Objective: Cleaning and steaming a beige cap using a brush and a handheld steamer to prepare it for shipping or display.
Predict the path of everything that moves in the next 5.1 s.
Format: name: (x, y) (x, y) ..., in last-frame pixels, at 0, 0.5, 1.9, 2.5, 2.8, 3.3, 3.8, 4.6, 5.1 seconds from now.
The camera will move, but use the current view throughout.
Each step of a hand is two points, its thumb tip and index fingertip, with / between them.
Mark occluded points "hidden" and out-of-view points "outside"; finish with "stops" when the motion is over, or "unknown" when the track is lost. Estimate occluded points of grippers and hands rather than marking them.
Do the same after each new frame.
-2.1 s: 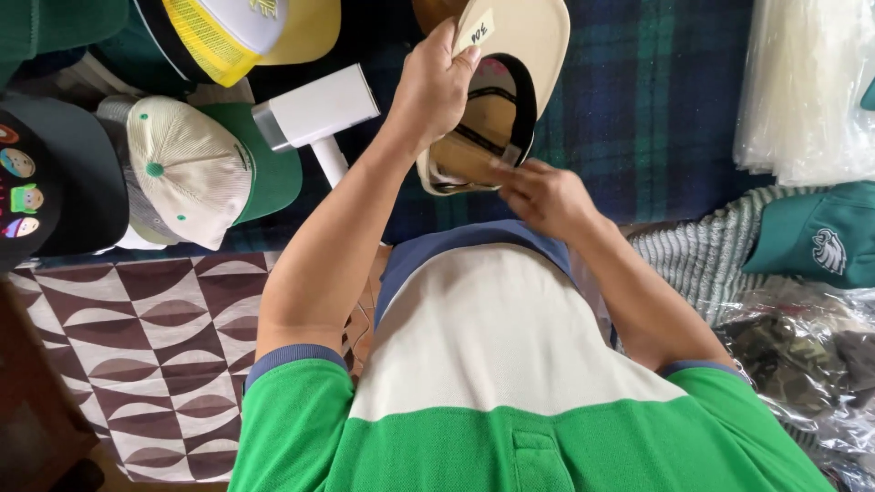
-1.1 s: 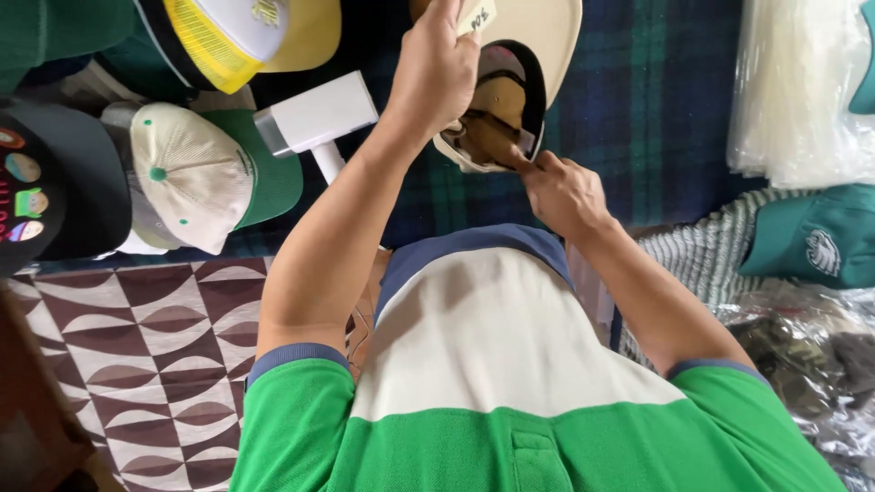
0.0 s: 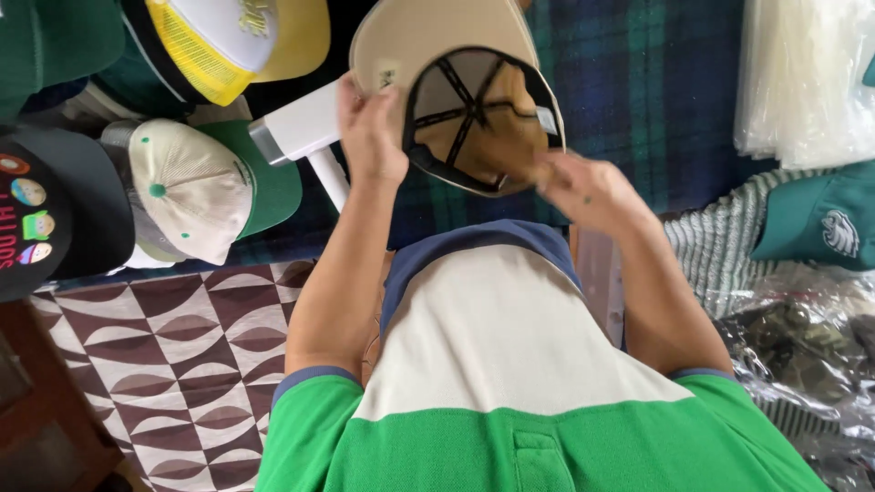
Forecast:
beige baseball cap: (462, 93) (462, 132) (491, 116) (490, 123) (499, 132) (490, 119) (488, 130) (482, 128) (449, 113)
wooden bristle brush: (514, 153) (519, 104) (487, 147) (520, 115) (528, 116) (460, 141) (530, 106) (522, 118) (564, 108)
left hand: (391, 91)/(376, 70) (399, 179)/(360, 124) (448, 176)/(440, 175) (443, 180)/(434, 182) (444, 181)/(433, 184) (442, 176)/(431, 184) (431, 170)/(421, 175) (453, 129)/(446, 128) (425, 97)/(423, 105)
right hand: (542, 180)/(538, 159) (540, 133)/(542, 113) (513, 174)/(509, 160) (525, 146)/(533, 138) (537, 146)/(535, 121) (480, 170)/(481, 157) (546, 140)/(547, 126) (542, 156)/(544, 135) (568, 167)/(593, 165)

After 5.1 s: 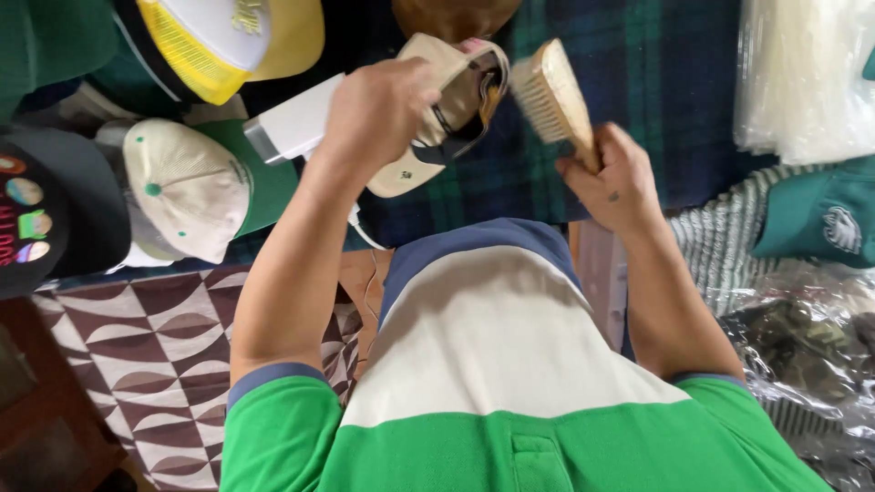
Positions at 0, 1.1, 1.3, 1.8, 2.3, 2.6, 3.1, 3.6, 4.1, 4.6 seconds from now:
beige baseball cap: (444, 109) (472, 91) (461, 86) (474, 85) (460, 75) (482, 92) (469, 77) (478, 77) (474, 87) (487, 73)
wooden bristle brush: (562, 104) (489, 123) (487, 132) (466, 156) (521, 106) (490, 107) (479, 144) (474, 129) (478, 142) (468, 158)
left hand: (420, 93)/(418, 102) (414, 105)/(412, 88) (403, 93)/(398, 73) (424, 91)/(419, 72) (406, 77)/(400, 64) (442, 42)/(442, 11) (446, 23)/outside (457, 15)/outside (463, 21)/outside (470, 16)/outside
right hand: (566, 164)/(591, 162) (507, 158)/(508, 153) (503, 161)/(504, 151) (492, 190)/(487, 183) (541, 145)/(539, 127) (516, 133)/(508, 109) (525, 166)/(508, 146) (510, 159)/(498, 140) (515, 173)/(507, 150) (505, 182)/(484, 160)

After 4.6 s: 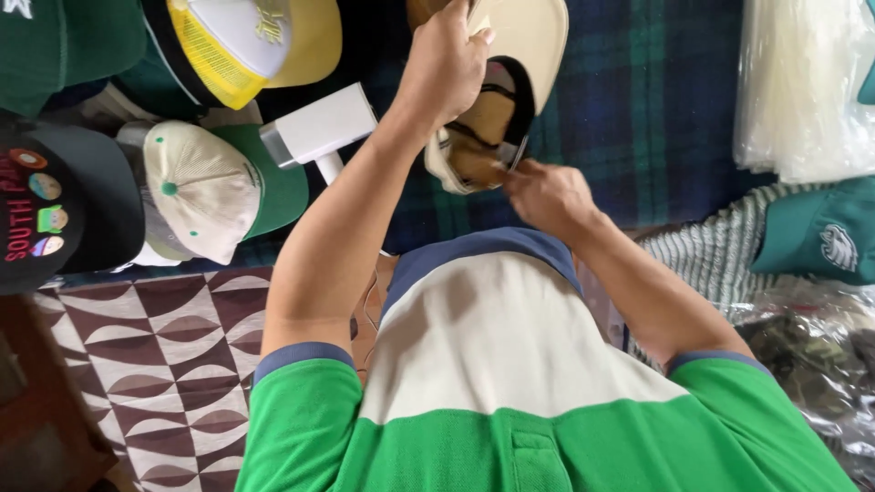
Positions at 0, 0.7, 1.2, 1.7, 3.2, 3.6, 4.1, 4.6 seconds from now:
beige baseball cap: (502, 85) (500, 98) (509, 93) (498, 90) (484, 141) (496, 130) (493, 138) (495, 140)
wooden bristle brush: (479, 167) (504, 118) (519, 115) (499, 164) (539, 100) (517, 113) (476, 155) (488, 160)
left hand: (488, 31)/outside (486, 37)/(486, 2) (476, 44)/(483, 16) (476, 27)/(477, 11) (447, 218)/(434, 208) (447, 150)/(437, 147) (453, 179)/(451, 175) (464, 155)/(444, 164)
right hand: (513, 191)/(494, 169) (536, 149)/(529, 129) (546, 151)/(540, 128) (531, 188)/(517, 171) (558, 118)/(552, 102) (538, 140)/(539, 125) (503, 181)/(500, 173) (516, 183)/(514, 173)

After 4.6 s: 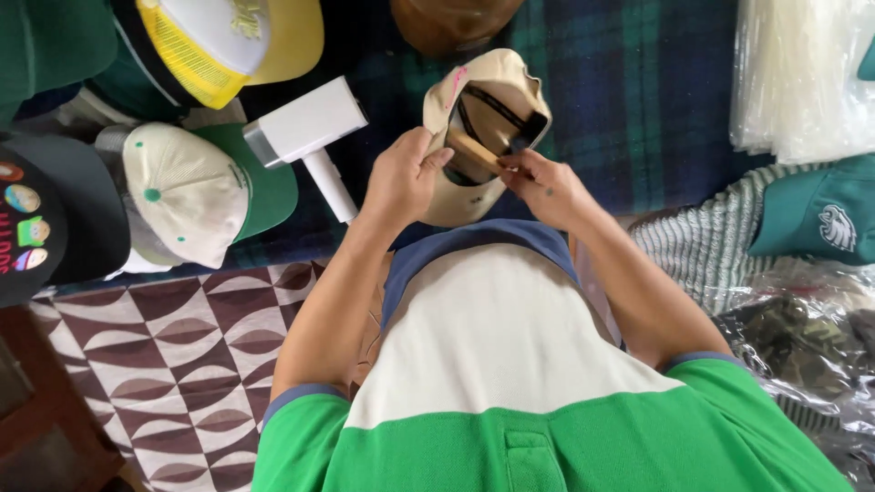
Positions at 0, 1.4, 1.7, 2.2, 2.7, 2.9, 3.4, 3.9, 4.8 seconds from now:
beige baseball cap: (481, 134) (466, 130) (473, 104) (476, 75) (471, 88) (482, 75) (488, 115) (503, 139) (502, 139)
wooden bristle brush: (476, 153) (528, 101) (479, 129) (490, 127) (462, 162) (496, 98) (595, 75) (478, 134) (675, 54)
left hand: (450, 150)/(430, 160) (434, 188)/(431, 187) (418, 107)/(404, 120) (419, 36)/(400, 63) (462, 4)/outside (466, 11)/outside (406, 106)/(412, 102) (441, 171)/(440, 142) (425, 194)/(422, 162)
right hand: (505, 176)/(503, 166) (540, 133)/(547, 126) (501, 156)/(499, 143) (515, 156)/(513, 141) (501, 177)/(488, 160) (515, 135)/(517, 113) (609, 135)/(615, 106) (508, 156)/(503, 130) (657, 116)/(644, 109)

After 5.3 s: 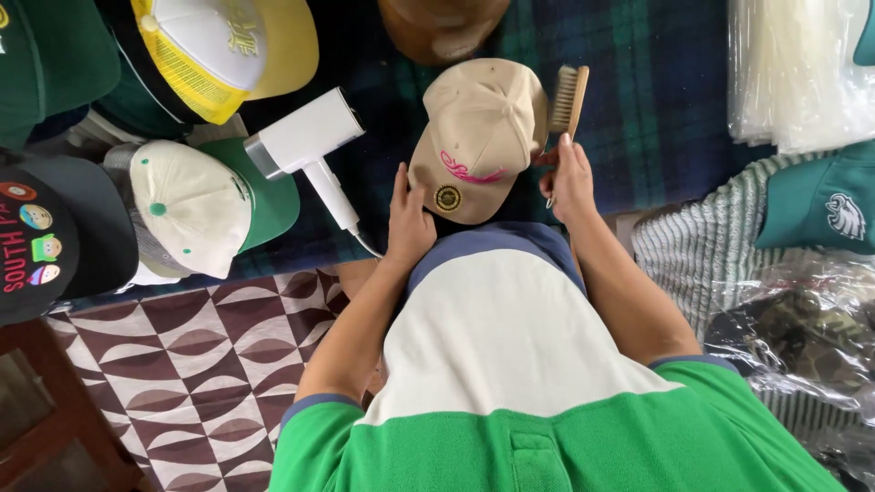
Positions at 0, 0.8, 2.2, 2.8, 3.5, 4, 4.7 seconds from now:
beige baseball cap: (479, 137) (468, 136) outside outside (462, 118) (462, 134) (460, 121)
wooden bristle brush: (569, 109) (572, 101) (546, 64) stops
left hand: (417, 207)/(426, 187) (428, 196)/(418, 190) outside outside (384, 93)/(382, 71) (390, 126)/(378, 97) (414, 53)/(412, 29)
right hand: (569, 135)/(555, 155) (571, 121)/(579, 124) outside outside (516, 46)/(505, 47) (527, 83)/(532, 51) (510, 35)/(482, 11)

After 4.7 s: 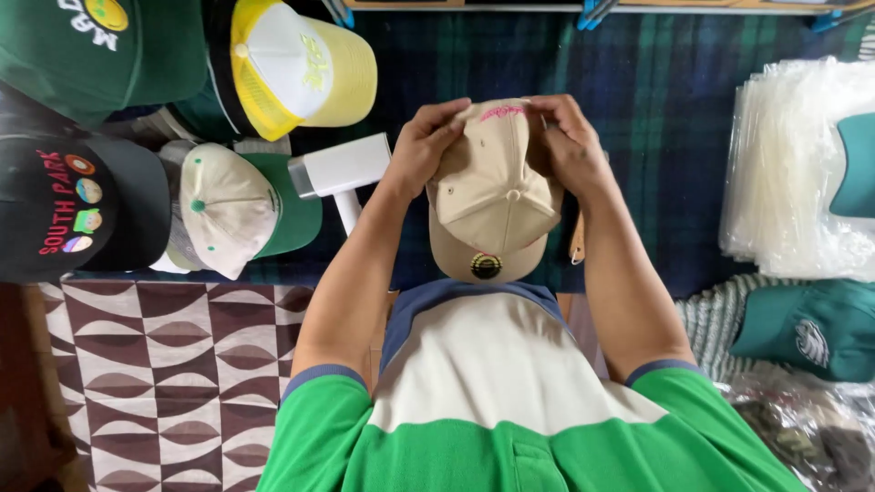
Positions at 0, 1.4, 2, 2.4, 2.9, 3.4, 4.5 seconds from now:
wooden bristle brush: (578, 238) (578, 238) (578, 238) (590, 195) (513, 187) (555, 107) (586, 171)
left hand: (465, 123)/(468, 103) (490, 150)/(495, 117) (474, 121)/(478, 119) (462, 137)/(457, 114) (466, 109)/(486, 112) (490, 150)/(467, 120) (481, 149)/(459, 116)
right hand: (550, 127)/(530, 104) (531, 137)/(520, 118) (545, 125)/(522, 119) (572, 230)/(588, 219) (548, 208)/(540, 188) (578, 140)/(573, 125) (585, 235)/(594, 209)

